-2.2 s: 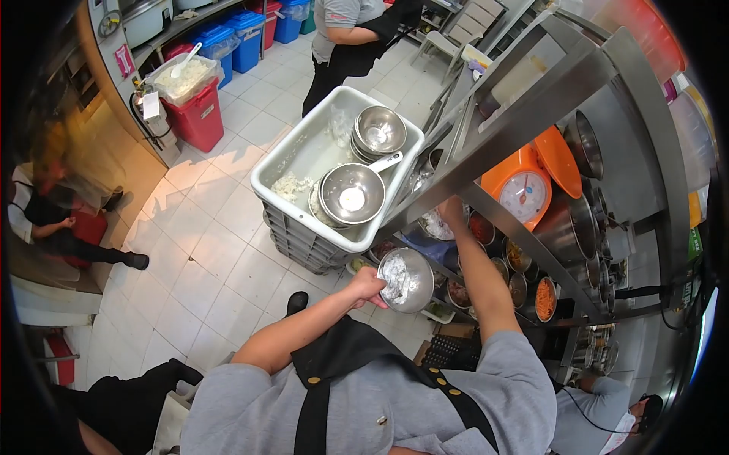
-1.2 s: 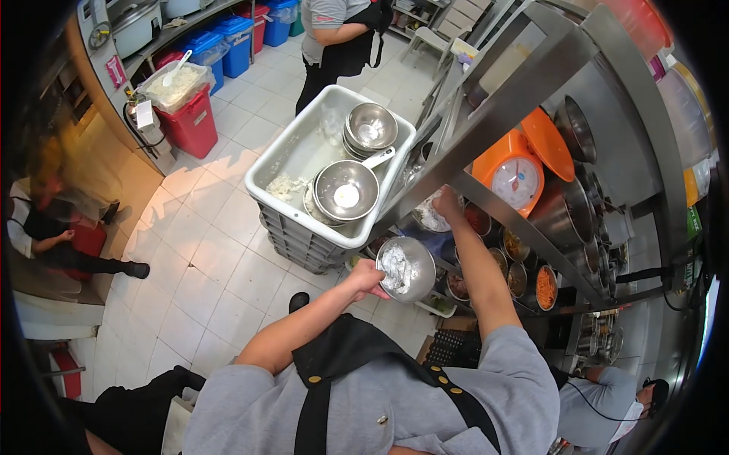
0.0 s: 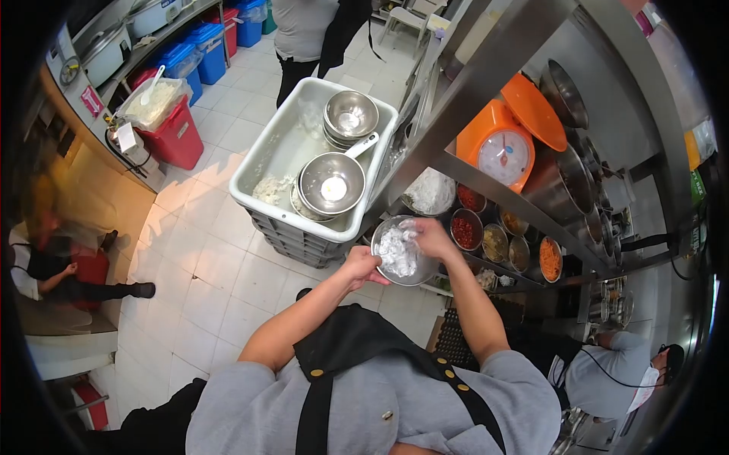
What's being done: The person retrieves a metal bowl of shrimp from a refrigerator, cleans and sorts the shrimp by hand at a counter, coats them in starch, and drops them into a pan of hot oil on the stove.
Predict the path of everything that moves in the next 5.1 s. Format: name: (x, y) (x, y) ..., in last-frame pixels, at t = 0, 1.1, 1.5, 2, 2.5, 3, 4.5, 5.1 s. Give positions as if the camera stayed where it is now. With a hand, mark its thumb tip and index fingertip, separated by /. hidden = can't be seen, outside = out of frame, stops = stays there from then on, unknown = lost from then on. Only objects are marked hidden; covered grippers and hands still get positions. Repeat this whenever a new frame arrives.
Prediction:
small steel mixing bowl: (406, 250) (407, 250) (405, 252) (398, 256) (398, 258) (405, 256) (487, 339) (538, 348)
left hand: (382, 258)/(388, 255) (384, 258)/(390, 256) (383, 261)/(389, 258) (377, 263)/(384, 261) (378, 264)/(384, 263) (381, 263)/(388, 261) (472, 334)/(473, 334) (531, 344)/(530, 343)
right hand: (415, 229)/(405, 218) (418, 191)/(407, 184) (433, 167)/(432, 160) (418, 174)/(415, 166) (418, 183)/(412, 178) (419, 188)/(416, 181) (492, 342)/(501, 325) (542, 351)/(544, 343)

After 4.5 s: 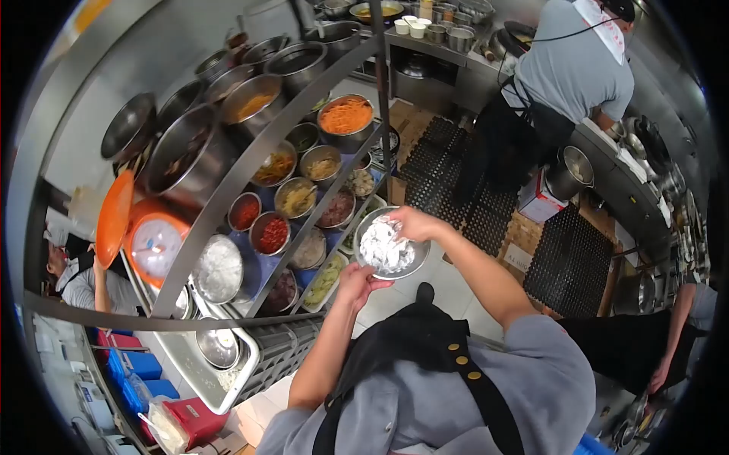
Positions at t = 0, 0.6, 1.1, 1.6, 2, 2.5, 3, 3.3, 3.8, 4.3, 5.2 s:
small steel mixing bowl: (391, 242) (451, 150) (422, 81) (381, 49) (365, 29) (329, 5) outside outside outside stops
handful of starch-coated shrimp: hidden hidden hidden hidden hidden (331, 8) outside outside outside outside outside
left hand: (373, 265)/(377, 259) (439, 163)/(440, 161) (416, 92)/(418, 90) (384, 57)/(382, 56) (365, 34)/(365, 33) (325, 10)/(326, 11) outside outside outside stops
right hand: (396, 238)/(378, 222) (457, 144)/(449, 138) (424, 79)/(415, 73) (378, 48)/(373, 49) (364, 30)/(358, 31) outside outside outside outside outside outside

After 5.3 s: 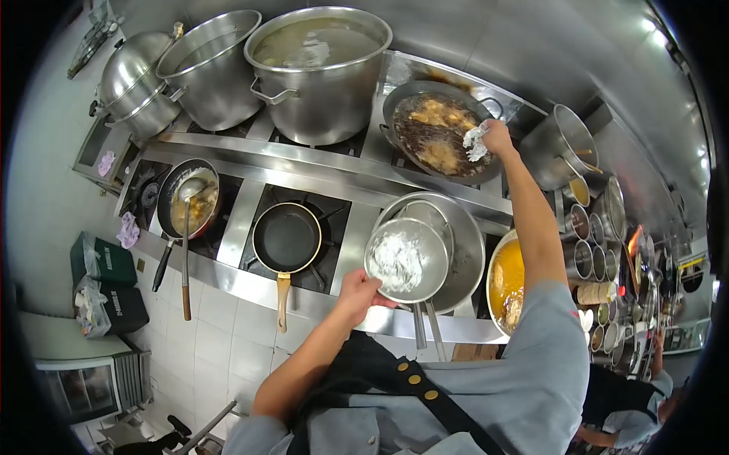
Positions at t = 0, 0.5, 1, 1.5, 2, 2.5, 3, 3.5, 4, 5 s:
small steel mixing bowl: (407, 260) (414, 260) (438, 304) (428, 236) (378, 254) (418, 266) (422, 290) (430, 287) (452, 247) (274, 295)
handful of starch-coated shrimp: (475, 142) (456, 149) hidden hidden hidden hidden hidden hidden hidden hidden
handful of starch-coated shrimp: hidden hidden (427, 285) (450, 185) (416, 131) hidden hidden hidden hidden hidden
handful of starch-coated shrimp: hidden hidden hidden hidden hidden hidden (415, 282) (426, 275) (463, 231) hidden
left hand: (382, 278)/(389, 274) (390, 278)/(398, 274) (413, 309)/(411, 309) (407, 253)/(415, 245) (360, 272)/(364, 265) (391, 275)/(396, 274) (399, 299)/(409, 293) (405, 296)/(415, 292) (427, 260)/(434, 254) (261, 327)/(268, 317)
right hand: (481, 132)/(483, 123) (481, 171)/(472, 162) (434, 287)/(440, 265) (454, 180)/(460, 168) (417, 114)/(416, 105) (426, 257)/(412, 242) (428, 278)/(416, 262) (438, 282)/(435, 263) (471, 232)/(470, 217) (468, 117)/(465, 111)

